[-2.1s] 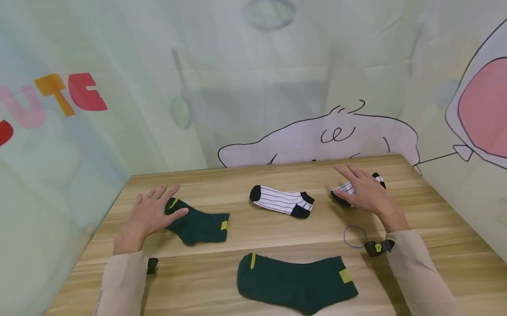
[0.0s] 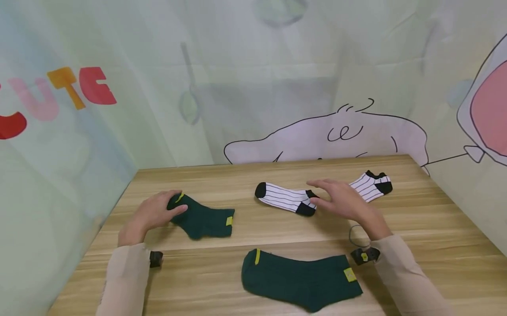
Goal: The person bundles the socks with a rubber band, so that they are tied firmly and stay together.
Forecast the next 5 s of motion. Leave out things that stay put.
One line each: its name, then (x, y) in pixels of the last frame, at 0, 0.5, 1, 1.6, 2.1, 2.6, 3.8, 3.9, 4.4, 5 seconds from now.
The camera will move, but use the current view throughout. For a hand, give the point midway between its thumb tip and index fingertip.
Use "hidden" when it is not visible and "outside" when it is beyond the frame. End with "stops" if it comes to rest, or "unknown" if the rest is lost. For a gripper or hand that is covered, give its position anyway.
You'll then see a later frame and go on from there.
dark green sock with yellow marks: (201, 219) (201, 219) (201, 219) (201, 219) (201, 219) (201, 219) (204, 224) (204, 224) (207, 228) (208, 231)
left hand: (177, 198) (173, 200) (173, 202) (172, 202) (171, 202) (171, 203) (171, 201) (171, 202) (171, 204) (165, 209)
right hand: (299, 191) (287, 193) (273, 197) (258, 202) (247, 205) (234, 207) (222, 214) (221, 215) (221, 221) (222, 225)

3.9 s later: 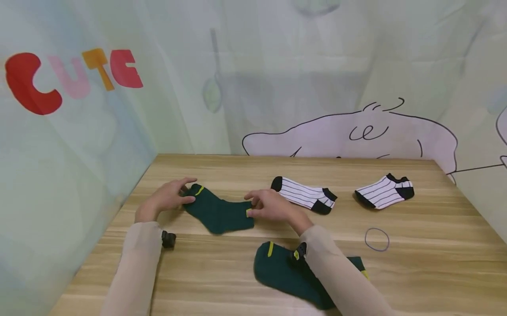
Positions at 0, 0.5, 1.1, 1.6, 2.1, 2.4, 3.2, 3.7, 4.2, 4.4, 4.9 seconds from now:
dark green sock with yellow marks: (219, 212) (221, 217) (222, 220) (223, 220) (223, 218) (223, 216) (232, 212) (240, 211) (245, 209) (247, 209) (253, 207)
right hand: (237, 205) (235, 211) (237, 215) (238, 212) (238, 209) (239, 207) (248, 204) (260, 203) (267, 203) (270, 204) (278, 203)

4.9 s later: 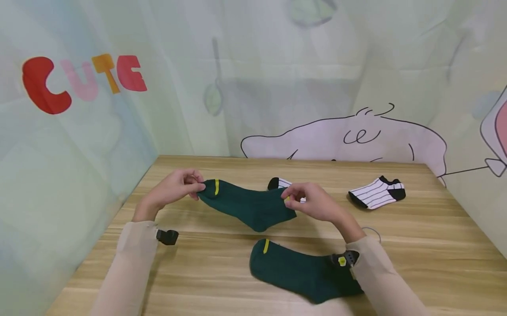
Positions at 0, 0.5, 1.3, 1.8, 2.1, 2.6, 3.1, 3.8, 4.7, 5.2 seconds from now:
dark green sock with yellow marks: (250, 206) (258, 209) (278, 222) (285, 227) (289, 232) (295, 241) (300, 252) (306, 263) (306, 269) (308, 270)
dark green sock with yellow marks: (305, 272) (305, 272) (305, 272) (305, 272) (305, 272) (305, 272) (305, 272) (305, 272) (305, 272) (302, 288)
left hand: (196, 185) (202, 188) (217, 200) (223, 207) (227, 210) (232, 219) (238, 233) (243, 246) (244, 251) (248, 252)
right hand: (274, 201) (284, 202) (306, 213) (314, 219) (319, 224) (326, 233) (332, 243) (337, 255) (338, 264) (338, 264)

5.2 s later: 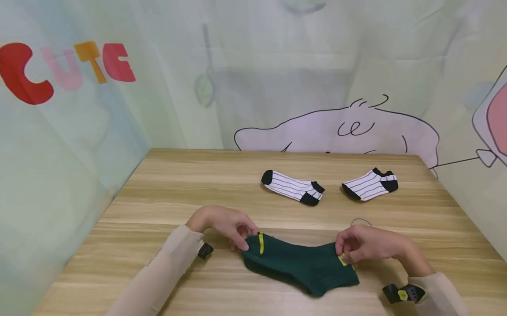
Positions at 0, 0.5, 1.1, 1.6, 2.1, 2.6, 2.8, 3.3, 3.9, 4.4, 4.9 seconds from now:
dark green sock with yellow marks: (302, 262) (297, 255) (286, 241) (281, 234) stops
dark green sock with yellow marks: (293, 282) (289, 274) (279, 258) (274, 250) stops
left hand: (241, 245) (237, 240) (230, 224) (227, 215) (234, 208) (243, 196) (247, 193) (251, 189) (255, 190) (257, 186) (258, 186)
right hand: (331, 256) (325, 247) (313, 234) (307, 228) (307, 217) (308, 209) (308, 206) (307, 202) (311, 196) (314, 191) (310, 191)

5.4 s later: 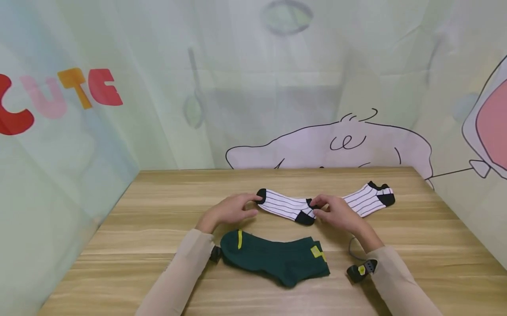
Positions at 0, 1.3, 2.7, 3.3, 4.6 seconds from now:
white striped ankle sock with black toe and heel: (287, 206) (287, 208) (284, 214) (282, 218) (281, 239)
left hand: (251, 205) (249, 201) (243, 207) (240, 213) (234, 229)
right hand: (302, 208) (302, 208) (303, 215) (303, 220) (304, 242)

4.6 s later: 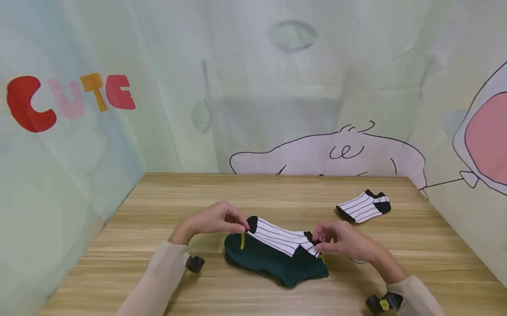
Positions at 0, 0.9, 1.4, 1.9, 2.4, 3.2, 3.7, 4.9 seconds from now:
white striped ankle sock with black toe and heel: (282, 239) (283, 251) stops
left hand: (238, 228) (237, 238) (237, 241) (237, 242) (237, 242) (239, 241) (244, 235) (266, 228)
right hand: (304, 243) (306, 257) (305, 260) (305, 260) (306, 260) (304, 258) (306, 250) (328, 221)

